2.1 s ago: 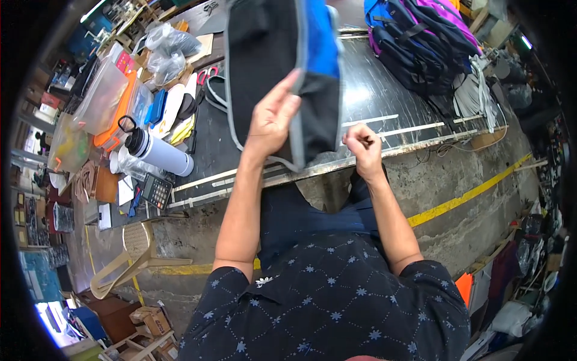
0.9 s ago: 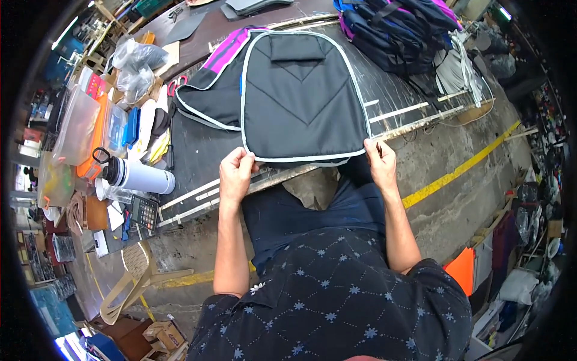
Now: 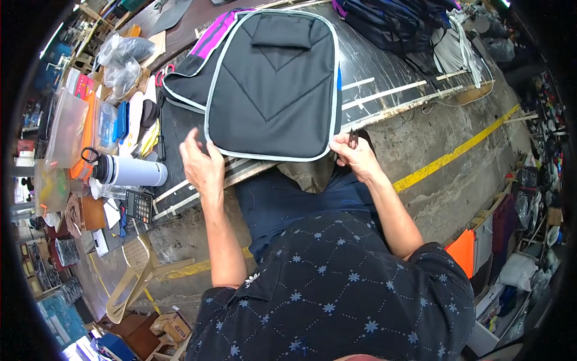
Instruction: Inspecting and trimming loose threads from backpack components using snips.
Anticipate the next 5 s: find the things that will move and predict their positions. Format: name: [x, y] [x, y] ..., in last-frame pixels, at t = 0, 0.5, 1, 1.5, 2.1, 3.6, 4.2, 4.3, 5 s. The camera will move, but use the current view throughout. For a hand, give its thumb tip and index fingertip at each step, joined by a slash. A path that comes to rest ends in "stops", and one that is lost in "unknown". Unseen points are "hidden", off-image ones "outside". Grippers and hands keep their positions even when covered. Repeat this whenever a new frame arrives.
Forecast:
small dark thread snips: [352, 140] [356, 127] [354, 136] [351, 143] [342, 140] [341, 151] [348, 135] [348, 134] [352, 141]
left hand: [210, 140]/[204, 133] [323, 143]/[321, 132] [322, 137]/[319, 134] [317, 135]/[317, 139] [312, 131]/[314, 135] [320, 141]/[319, 144] [324, 141]/[324, 137] [325, 142]/[325, 137] [322, 135]/[323, 138]
right hand: [331, 142]/[332, 142] [334, 130]/[334, 133] [331, 138]/[331, 139] [340, 144]/[345, 131] [339, 144]/[343, 133] [336, 153]/[340, 143] [336, 135]/[333, 137] [334, 135]/[332, 138] [340, 138]/[344, 134]

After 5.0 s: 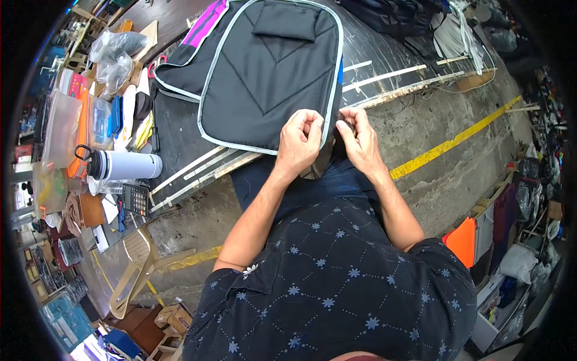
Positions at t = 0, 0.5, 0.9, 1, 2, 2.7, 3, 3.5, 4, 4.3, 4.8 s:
black and blue backpack shell with gray trim: [272, 77] [273, 77] [273, 77] [273, 77] [274, 78] [283, 79] [279, 80] [282, 80] [286, 81] [290, 97] [289, 99]
small dark thread snips: [350, 125] [341, 128] [340, 122] [341, 119] [347, 125] [363, 121] [362, 122] [365, 104] [361, 64] [366, 85] [367, 99]
left hand: [318, 119]/[319, 122] [320, 122]/[320, 123] [318, 122]/[319, 124] [316, 121]/[317, 123] [315, 117]/[315, 118] [170, 125]/[171, 119] [206, 110]/[220, 120] [206, 121]/[219, 126] [215, 129]/[226, 136] [226, 152]/[227, 167] [225, 155]/[224, 170]
right hand: [337, 122]/[341, 118] [336, 129]/[341, 118] [335, 125]/[340, 114] [335, 124]/[341, 113] [331, 128]/[330, 128] [347, 124]/[348, 124] [347, 124]/[347, 123] [349, 108]/[350, 103] [344, 63]/[348, 64] [350, 83]/[352, 83] [352, 102]/[355, 95]

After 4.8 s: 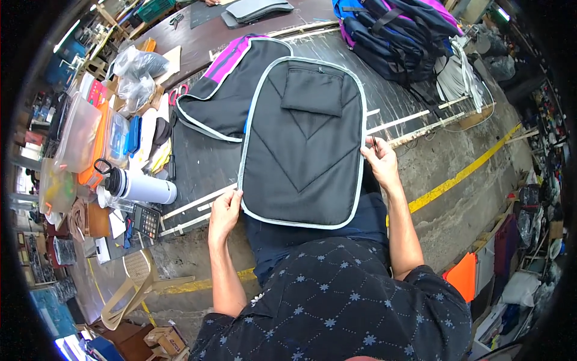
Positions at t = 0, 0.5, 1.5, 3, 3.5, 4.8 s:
black and blue backpack shell with gray trim: [304, 143] [303, 142] [313, 123] [250, 77] [257, 106] [275, 144]
small dark thread snips: [375, 145] [377, 167] [392, 143] [398, 100] [372, 70] [374, 123]
left hand: [241, 189]/[238, 204] [248, 201]/[251, 205] [313, 199]/[312, 173] [251, 132]/[243, 119] [277, 150]/[268, 141] [206, 192]/[223, 210]
right hand: [362, 148]/[364, 141] [362, 163]/[365, 166] [381, 140]/[387, 130] [378, 86]/[371, 88] [354, 55]/[348, 54] [370, 122]/[374, 113]

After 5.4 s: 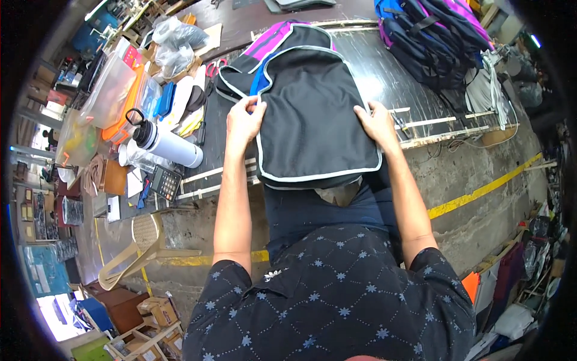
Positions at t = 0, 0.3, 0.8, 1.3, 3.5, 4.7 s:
black and blue backpack shell with gray trim: [316, 117] [315, 97] [302, 55] [299, 87] [351, 87] [315, 112]
left hand: [261, 100]/[256, 98] [244, 90]/[243, 80] [245, 104]/[225, 62] [250, 163]/[201, 51] [346, 150]/[333, 111] [263, 145]/[254, 136]
right hand: [356, 106]/[367, 101] [369, 88]/[374, 81] [372, 82]/[381, 60] [376, 91]/[385, 81] [362, 141]/[397, 93] [373, 114]/[373, 85]

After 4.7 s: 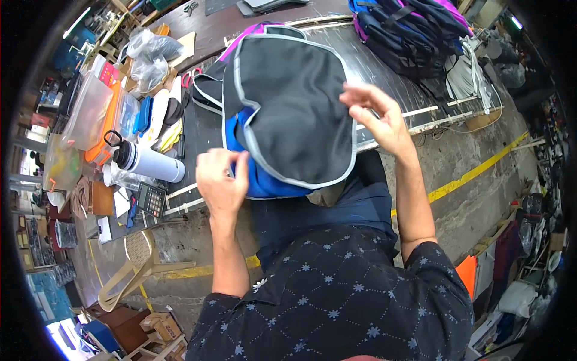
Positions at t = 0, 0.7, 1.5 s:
left hand: [241, 156]/[230, 148] [296, 200]/[294, 194] [310, 188]/[306, 168]
right hand: [349, 113]/[348, 83] [327, 169]/[328, 162] [269, 238]/[264, 232]

